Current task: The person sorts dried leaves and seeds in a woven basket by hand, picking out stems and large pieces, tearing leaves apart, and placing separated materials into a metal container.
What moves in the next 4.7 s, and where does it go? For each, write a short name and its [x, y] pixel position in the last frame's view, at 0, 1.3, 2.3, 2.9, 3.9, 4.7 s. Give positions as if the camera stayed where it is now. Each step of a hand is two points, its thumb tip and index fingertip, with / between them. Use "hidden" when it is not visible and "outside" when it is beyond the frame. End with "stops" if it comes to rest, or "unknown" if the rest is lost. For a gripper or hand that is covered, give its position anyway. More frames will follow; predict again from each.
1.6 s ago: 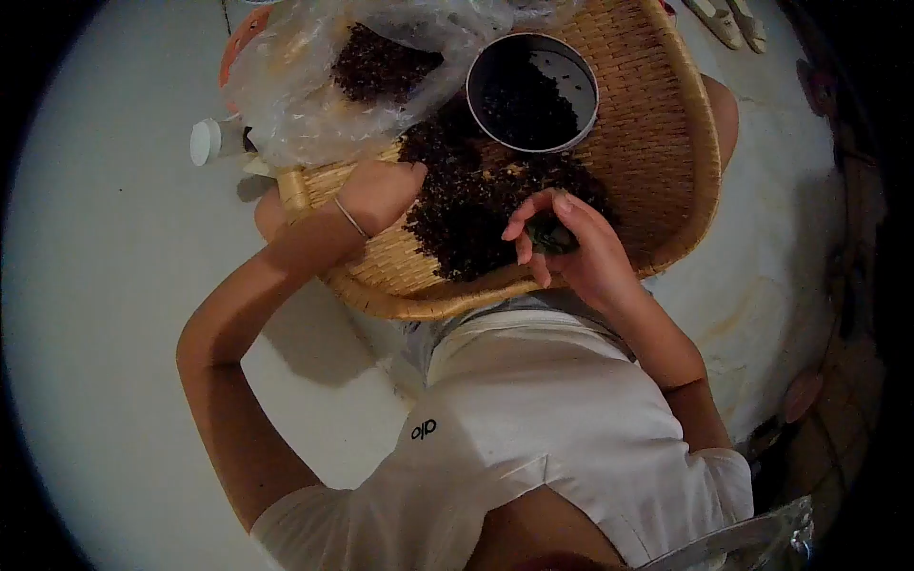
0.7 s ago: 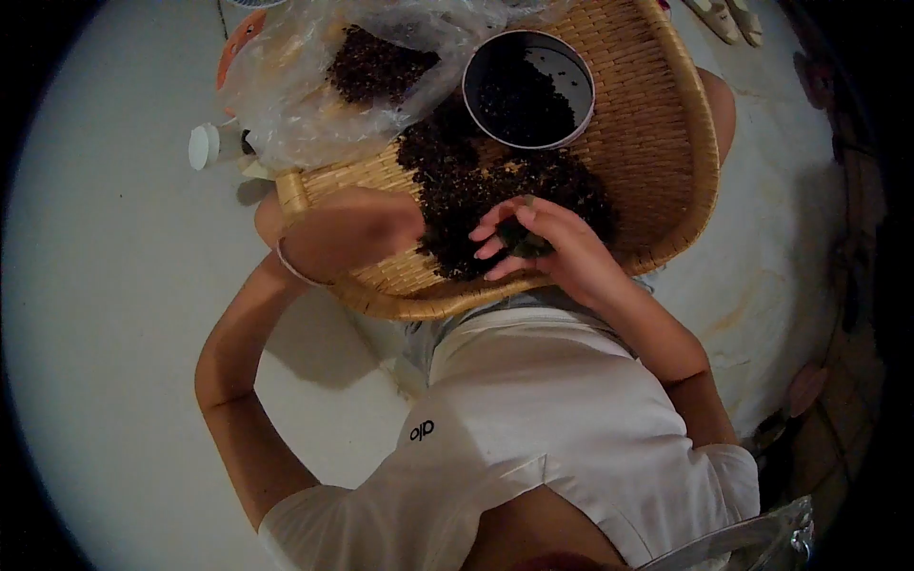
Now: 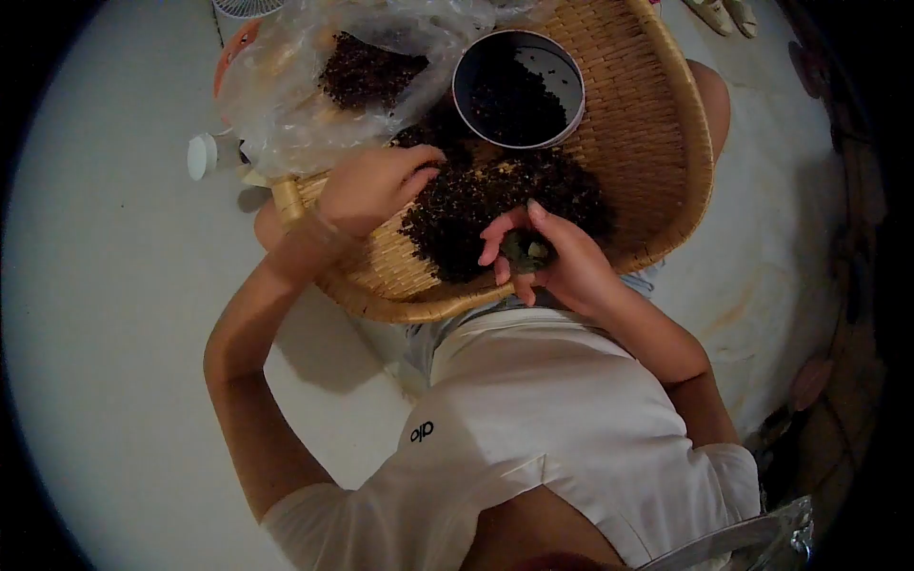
left hand: [433, 172]/[435, 158] [423, 179]/[423, 172] [477, 178]/[469, 167] [453, 182]/[454, 183] [455, 254]/[461, 242] [318, 298]/[313, 264]
right hand: [531, 200]/[487, 235] [547, 195]/[510, 261] [546, 198]/[512, 265] [550, 195]/[513, 262] [522, 199]/[472, 220] outside

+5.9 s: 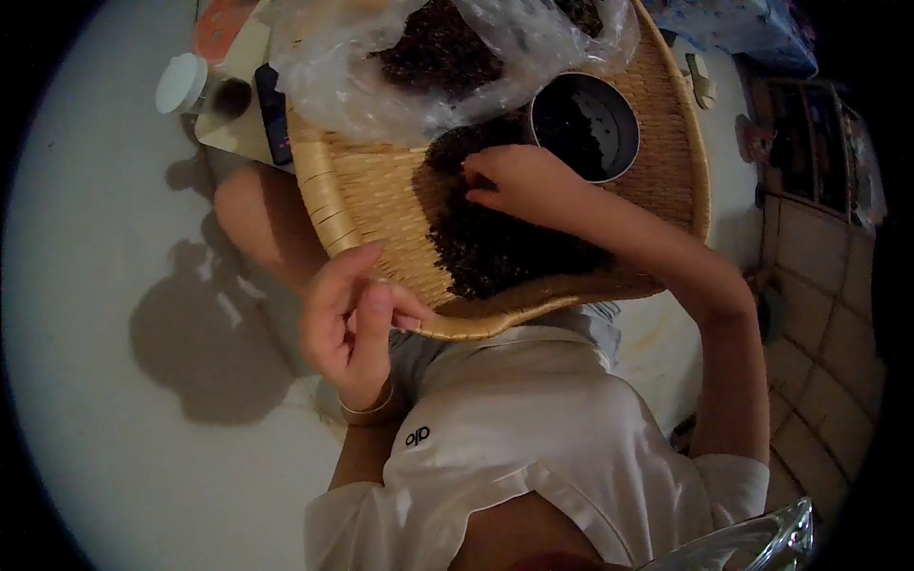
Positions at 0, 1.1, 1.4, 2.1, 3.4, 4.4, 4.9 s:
dried sprig with dark seeds: hidden hidden [569, 232] [606, 272] [678, 127] [666, 129] [664, 129]
left hand: [373, 290]/[363, 241] [389, 299]/[376, 255] [424, 310]/[419, 266] [585, 289]/[578, 268] [663, 126]/[652, 111] [658, 126]/[645, 120] [660, 134]/[648, 124]
right hand: [475, 194]/[480, 175] [516, 208]/[509, 199] [583, 231]/[563, 217] [634, 270]/[606, 249] [706, 151]/[678, 104] [689, 132]/[673, 126] [683, 131]/[669, 125]

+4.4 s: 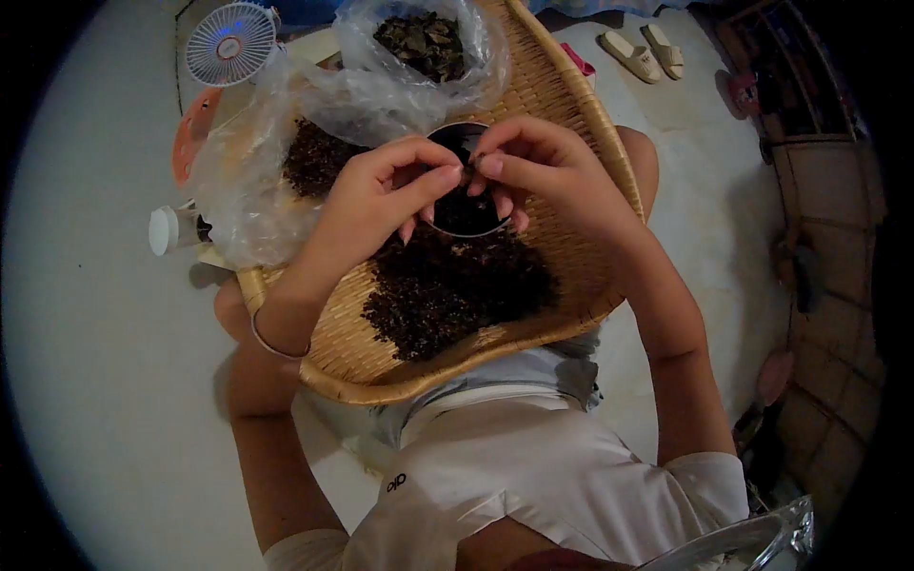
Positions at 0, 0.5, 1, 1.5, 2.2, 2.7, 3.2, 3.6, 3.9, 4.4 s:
left hand: [453, 176]/[456, 169] [456, 184]/[461, 171] [456, 178]/[459, 172] [456, 181]/[461, 173] [456, 178]/[461, 167] [448, 168]/[455, 163] [448, 165]/[452, 161] [391, 153]/[389, 146] [301, 165]/[292, 162] [458, 192]/[456, 180]

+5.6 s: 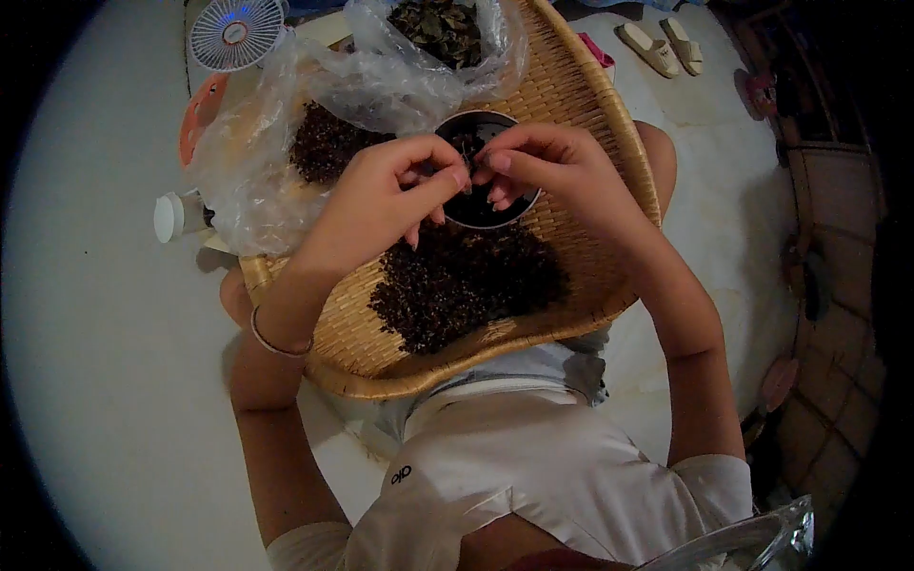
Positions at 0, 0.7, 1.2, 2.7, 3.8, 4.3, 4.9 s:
dried sprig with dark seeds: [476, 166] [482, 165] [490, 161] [498, 170] [474, 168] [454, 155] hidden
left hand: [462, 178]/[462, 184] [472, 179]/[462, 181] [470, 191]/[461, 175] [465, 177]/[463, 157] [457, 176]/[452, 157] [437, 168]/[433, 148] [344, 226]/[349, 194]
right hand: [500, 158]/[486, 163] [498, 153]/[485, 155] [501, 164]/[485, 157] [512, 161]/[491, 151] [503, 167]/[494, 168] [500, 152]/[481, 137] [530, 234]/[526, 220]

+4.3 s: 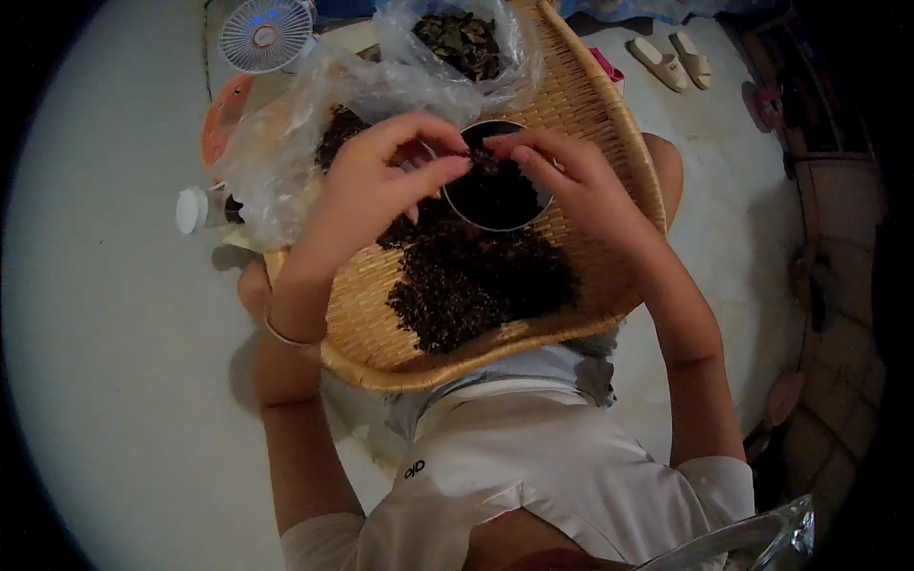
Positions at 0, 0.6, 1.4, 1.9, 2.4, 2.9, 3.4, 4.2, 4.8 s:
left hand: [464, 168]/[460, 151] [372, 221]/[378, 191] [393, 257]/[390, 259] [419, 294]/[425, 293] [363, 220]/[377, 220] [402, 245]/[394, 236] [418, 239]/[412, 228] [481, 202]/[477, 207] [477, 180]/[475, 188]
right hand: [519, 157]/[501, 143] [545, 233]/[541, 220] [540, 344]/[535, 328] [487, 314]/[476, 309] [511, 328]/[488, 326] [537, 374]/[525, 369] [538, 382]/[524, 373] [500, 200]/[499, 206] [504, 177]/[499, 188]

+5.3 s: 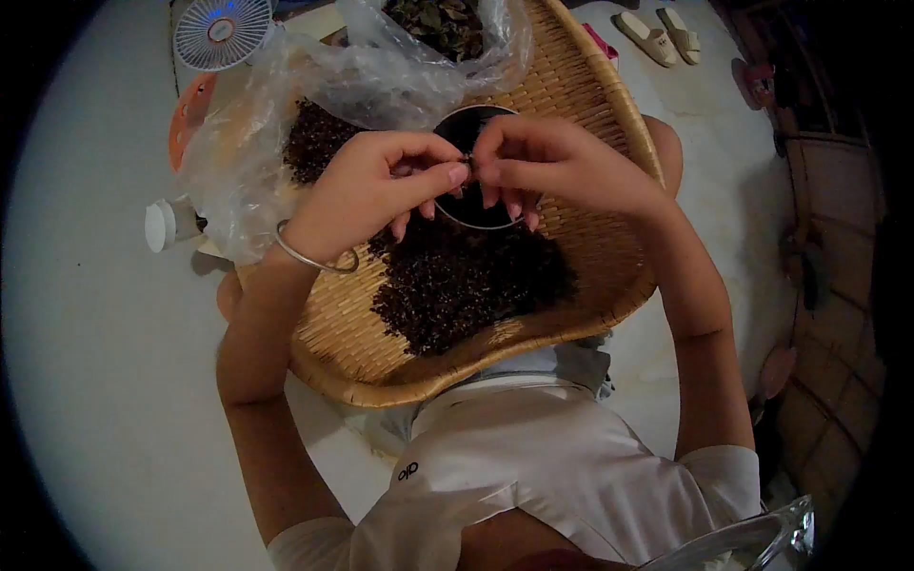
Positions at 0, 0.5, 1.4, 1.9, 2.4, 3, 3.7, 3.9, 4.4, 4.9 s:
left hand: [461, 173]/[462, 180] [465, 178]/[465, 174] [459, 173]/[464, 180] [456, 174]/[459, 182] [461, 172]/[464, 183] [463, 170]/[469, 175] [469, 176]/[467, 176] [470, 172]/[468, 172] [466, 169]/[466, 172] [446, 151]/[467, 157]
right hand: [489, 172]/[487, 178] [487, 164]/[476, 155] [491, 172]/[485, 163] [492, 176]/[483, 168] [492, 174]/[483, 166] [493, 166]/[486, 161] [487, 167]/[485, 158] [484, 166]/[485, 156] [486, 155]/[479, 154] [489, 150]/[481, 144]

